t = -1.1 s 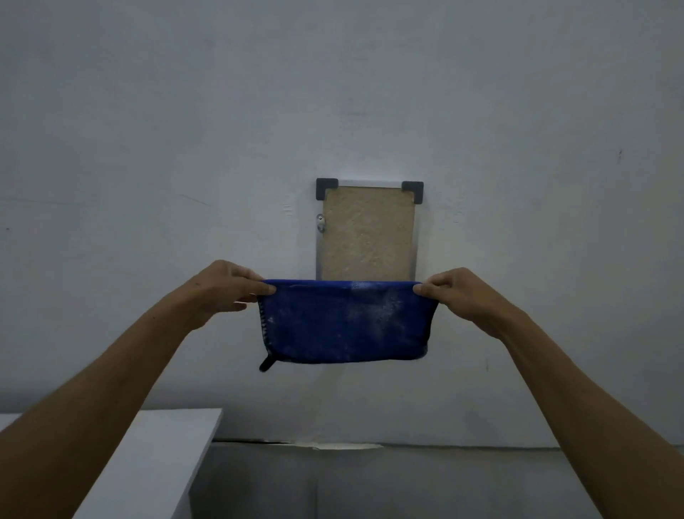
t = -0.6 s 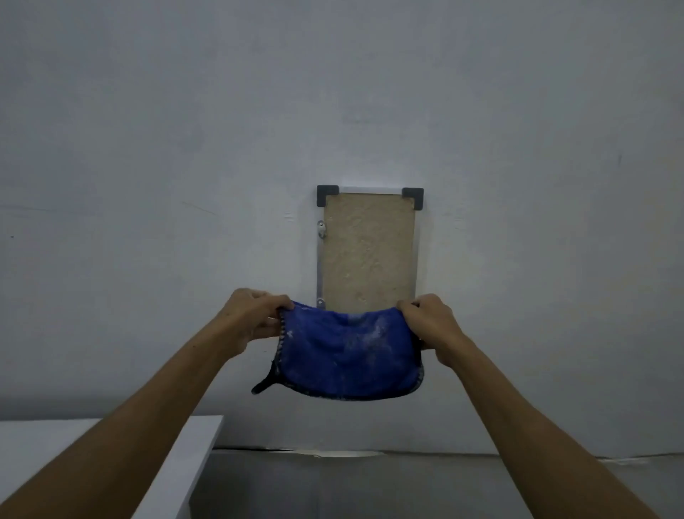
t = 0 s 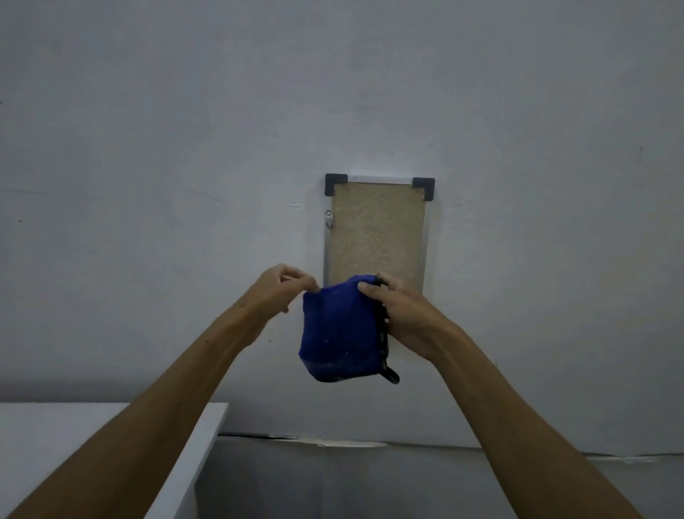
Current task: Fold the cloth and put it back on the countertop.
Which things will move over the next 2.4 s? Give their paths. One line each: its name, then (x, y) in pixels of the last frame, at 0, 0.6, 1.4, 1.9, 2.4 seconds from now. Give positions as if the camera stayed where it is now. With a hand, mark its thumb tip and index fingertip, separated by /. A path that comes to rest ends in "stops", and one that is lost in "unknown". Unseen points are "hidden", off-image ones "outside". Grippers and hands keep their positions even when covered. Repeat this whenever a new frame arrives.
blue cloth: (343, 330) (274, 353) (148, 451) (158, 439) (175, 421)
left hand: (318, 283)/(315, 282) (259, 315)/(258, 315) (108, 463)/(117, 455) (143, 425)/(130, 403) (165, 419)/(165, 401)
right hand: (361, 284)/(351, 283) (304, 316)/(299, 322) (182, 447)/(185, 450) (177, 428)/(186, 406) (187, 425)/(187, 418)

